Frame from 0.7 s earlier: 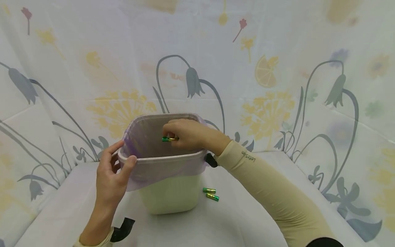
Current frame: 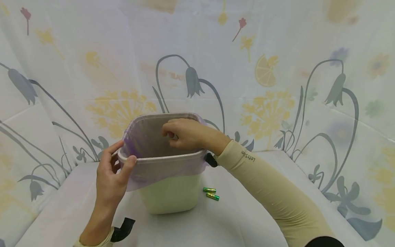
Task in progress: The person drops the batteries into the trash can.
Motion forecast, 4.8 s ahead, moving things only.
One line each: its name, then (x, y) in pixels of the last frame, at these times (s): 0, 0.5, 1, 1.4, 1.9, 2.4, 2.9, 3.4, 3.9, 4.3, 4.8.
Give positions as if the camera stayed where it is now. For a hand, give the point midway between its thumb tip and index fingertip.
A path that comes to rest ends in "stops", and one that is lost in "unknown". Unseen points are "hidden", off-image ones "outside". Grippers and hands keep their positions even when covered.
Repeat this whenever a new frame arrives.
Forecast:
green and gold battery: (209, 190) (209, 190) (209, 190) (209, 190) (209, 190) (209, 190) (209, 190) (212, 191) (214, 189) (217, 181) (222, 153)
right hand: (170, 139) (183, 131) (208, 130) (213, 148) (212, 170) (210, 181) (211, 185) (213, 188) (214, 188) (218, 181) (222, 153)

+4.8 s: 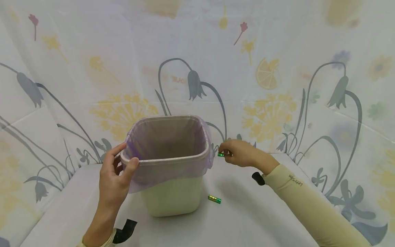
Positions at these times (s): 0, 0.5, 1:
green and gold battery: (223, 155) (218, 137) (204, 119)
right hand: (224, 155) (220, 138) (206, 120)

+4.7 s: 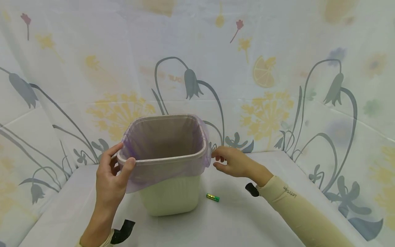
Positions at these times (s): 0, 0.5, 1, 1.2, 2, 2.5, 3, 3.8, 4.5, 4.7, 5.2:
green and gold battery: (213, 198) (213, 198) (213, 198) (213, 198) (214, 196) (225, 178) (226, 148) (198, 123) (171, 136) (169, 142) (167, 141)
right hand: (215, 161) (212, 181) (211, 192) (212, 195) (214, 196) (224, 178) (225, 149) (199, 124) (173, 137) (171, 142) (170, 142)

